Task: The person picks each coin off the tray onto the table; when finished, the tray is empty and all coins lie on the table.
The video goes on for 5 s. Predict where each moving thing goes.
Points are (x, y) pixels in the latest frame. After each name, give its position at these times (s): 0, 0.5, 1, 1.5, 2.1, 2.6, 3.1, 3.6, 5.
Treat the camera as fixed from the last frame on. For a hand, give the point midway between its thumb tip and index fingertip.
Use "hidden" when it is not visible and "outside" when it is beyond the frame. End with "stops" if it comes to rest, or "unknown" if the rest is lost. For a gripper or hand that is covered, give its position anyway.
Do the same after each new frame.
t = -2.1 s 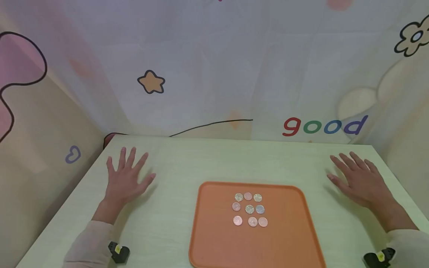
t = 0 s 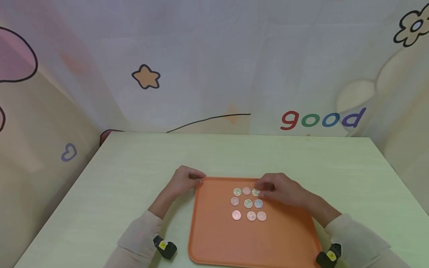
gold coin: (256, 192) (256, 193) (256, 193) (257, 193) (258, 191) (259, 191) (261, 192) (262, 190) (279, 184)
right hand: (256, 188) (255, 190) (256, 189) (255, 189) (255, 189) (257, 190) (258, 191) (258, 189) (274, 183)

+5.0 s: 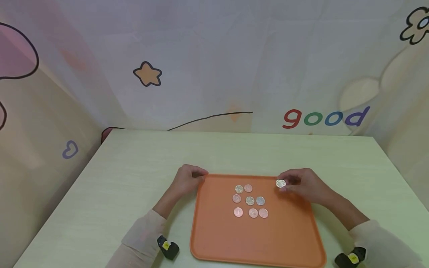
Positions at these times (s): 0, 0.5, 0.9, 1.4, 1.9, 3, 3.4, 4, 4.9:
gold coin: (281, 183) (303, 181) (324, 183) (336, 187) (326, 186) (324, 184) stops
right hand: (276, 182) (297, 181) (317, 182) (328, 185) (319, 183) (317, 182) (316, 182) (316, 181) (277, 190)

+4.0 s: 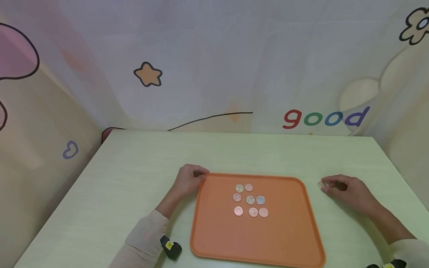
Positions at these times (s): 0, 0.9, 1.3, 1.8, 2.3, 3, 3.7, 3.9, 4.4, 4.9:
right hand: (317, 181) (277, 190) (264, 194) (258, 195) (258, 196) (259, 195) (259, 197) (259, 197) (260, 194) (262, 189)

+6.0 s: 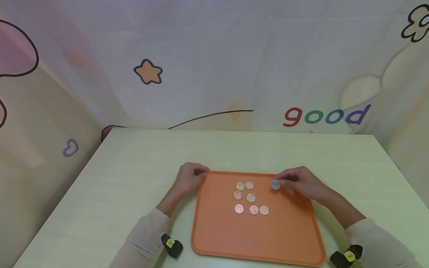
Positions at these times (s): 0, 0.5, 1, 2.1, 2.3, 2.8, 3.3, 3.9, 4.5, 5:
silver coin: (276, 185) (279, 182) (292, 178) (323, 176) (328, 177) (336, 181) (337, 183) (336, 183) (336, 183) (327, 193)
right hand: (273, 179) (277, 176) (289, 173) (319, 172) (324, 174) (331, 176) (333, 177) (334, 178) (333, 178) (326, 183)

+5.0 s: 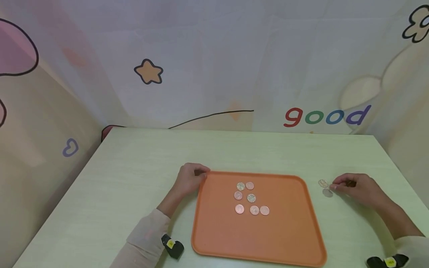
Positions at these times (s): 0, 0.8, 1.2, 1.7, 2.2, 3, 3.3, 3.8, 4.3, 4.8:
right hand: (327, 183) (326, 184) (325, 181) (280, 198) (263, 206) stops

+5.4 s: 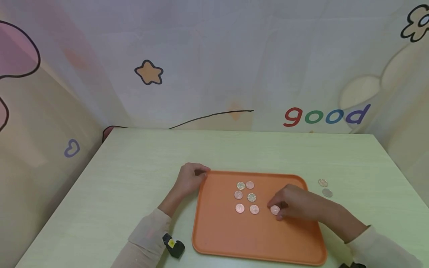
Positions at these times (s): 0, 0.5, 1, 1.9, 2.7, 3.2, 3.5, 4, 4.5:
copper coin: (275, 210) (275, 206) (287, 199) (312, 187) (345, 181) (342, 183) (342, 184) (341, 184) (336, 183)
right hand: (271, 212) (269, 207) (282, 199) (305, 187) (335, 179) (333, 180) (333, 181) (333, 181) (328, 179)

